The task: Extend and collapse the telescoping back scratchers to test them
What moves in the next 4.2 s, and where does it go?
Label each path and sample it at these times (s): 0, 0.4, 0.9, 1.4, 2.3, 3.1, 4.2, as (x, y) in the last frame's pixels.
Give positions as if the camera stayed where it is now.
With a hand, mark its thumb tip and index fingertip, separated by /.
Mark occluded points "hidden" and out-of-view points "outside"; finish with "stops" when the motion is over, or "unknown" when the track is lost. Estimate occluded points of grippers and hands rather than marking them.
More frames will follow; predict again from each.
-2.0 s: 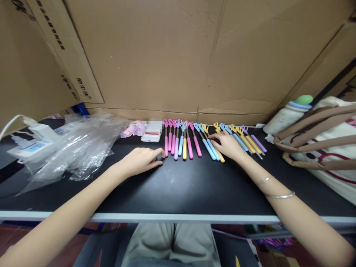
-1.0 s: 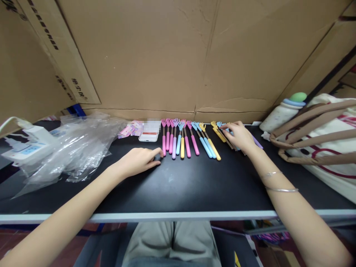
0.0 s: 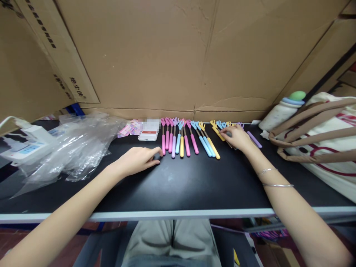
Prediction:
yellow telescoping back scratcher: (220, 134) (218, 133) (219, 133) (216, 131) (186, 140) (177, 146) (179, 144)
left hand: (158, 161)/(160, 156) (158, 160)/(160, 155) (157, 160)/(159, 156) (157, 160)/(159, 155) (159, 152)/(156, 151) (160, 143)/(156, 144) (161, 142)/(159, 140)
right hand: (222, 134)/(220, 134) (220, 136)/(220, 134) (221, 137)/(221, 134) (223, 135)/(221, 132) (199, 142)/(198, 140) (194, 148)/(194, 145) (193, 147)/(196, 146)

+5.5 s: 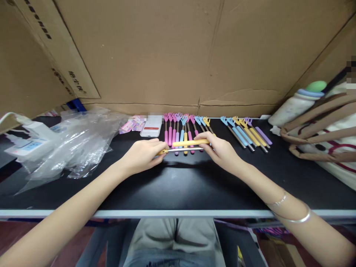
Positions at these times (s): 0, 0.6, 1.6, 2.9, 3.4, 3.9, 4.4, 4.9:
yellow telescoping back scratcher: (184, 147) (187, 141) (189, 138) (188, 139) (190, 138) (188, 141) (187, 143) (188, 144)
left hand: (164, 153)/(164, 152) (162, 146)/(160, 144) (157, 141)/(155, 141) (157, 142)/(155, 140) (155, 140)/(155, 138) (156, 142)/(154, 140) (156, 143)/(153, 142) (157, 144)/(153, 143)
right hand: (201, 143)/(196, 140) (218, 129)/(211, 126) (221, 131)/(216, 132) (226, 140)/(223, 147) (229, 140)/(230, 154) (225, 136)/(226, 150) (222, 142)/(223, 147) (222, 151)/(221, 149)

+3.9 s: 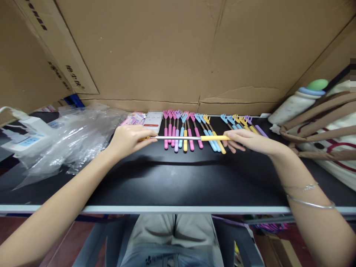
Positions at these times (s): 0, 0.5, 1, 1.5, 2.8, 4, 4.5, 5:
right hand: (225, 134)/(226, 147) (223, 140)/(223, 144) (222, 148)/(221, 146) (222, 147)/(221, 148) (220, 144)/(222, 153) (213, 141)/(210, 138) (214, 138)/(211, 139) (214, 141)/(215, 151)

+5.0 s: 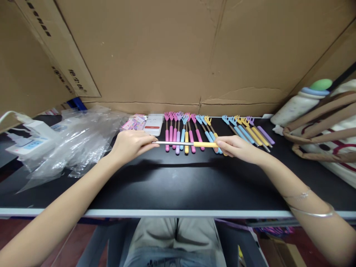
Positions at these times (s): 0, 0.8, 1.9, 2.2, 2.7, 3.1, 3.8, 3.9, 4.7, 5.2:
yellow telescoping back scratcher: (186, 144) (192, 149) (188, 144) (189, 143) (190, 145) (189, 147) (189, 148) (189, 149) (190, 144) (188, 145)
left hand: (158, 144)/(154, 142) (165, 151)/(160, 153) (161, 143)/(157, 141) (162, 144)/(157, 142) (164, 146)/(159, 144) (165, 146)/(160, 143) (165, 148)/(163, 145) (165, 148)/(163, 146) (164, 145)/(162, 142) (162, 145)/(161, 145)
right hand: (216, 143)/(217, 153) (219, 152)/(221, 152) (213, 148)/(216, 145) (213, 144)/(216, 143) (215, 142)/(219, 149) (209, 152)/(212, 149) (210, 150)/(213, 153) (210, 149)/(213, 154) (221, 147)/(220, 142) (215, 145)/(216, 145)

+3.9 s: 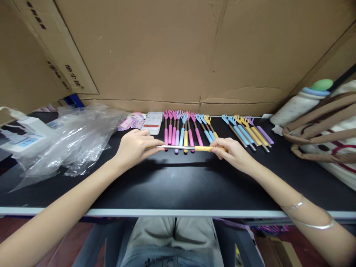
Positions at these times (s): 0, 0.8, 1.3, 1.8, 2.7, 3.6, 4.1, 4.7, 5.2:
yellow telescoping back scratcher: (188, 148) (189, 143) (187, 144) (188, 145) (186, 145) (185, 150) (186, 153) stops
left hand: (163, 147)/(162, 144) (163, 144)/(161, 141) (161, 144)/(159, 143) (162, 147)/(159, 146) (162, 144)/(156, 143) (163, 148)/(159, 148) (165, 150)/(161, 151) (169, 152)/(164, 154) (169, 153)/(166, 153)
right hand: (209, 148)/(212, 154) (220, 146)/(219, 141) (214, 145)/(215, 144) (218, 140)/(219, 143) (212, 150)/(213, 147) (211, 152)/(212, 157) (210, 152)/(213, 162) (208, 152)/(211, 163) (205, 153)/(206, 163)

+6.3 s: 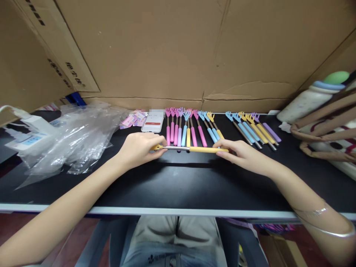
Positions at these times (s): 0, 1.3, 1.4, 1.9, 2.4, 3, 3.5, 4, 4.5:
yellow telescoping back scratcher: (189, 149) (188, 152) (188, 152) (190, 153) (191, 150) (193, 141) (192, 141) (191, 141) (190, 144)
left hand: (164, 147)/(161, 147) (170, 153)/(164, 150) (170, 152)/(164, 150) (172, 152)/(167, 150) (167, 152)/(166, 147) (161, 134)/(162, 136) (158, 131)/(163, 135) (156, 130)/(162, 134) (155, 131)/(161, 135)
right hand: (216, 154)/(214, 154) (212, 150)/(212, 159) (213, 150)/(213, 159) (216, 152)/(211, 156) (225, 146)/(217, 146) (229, 135)/(222, 139) (227, 136)/(221, 141) (226, 136)/(220, 141) (222, 140)/(216, 144)

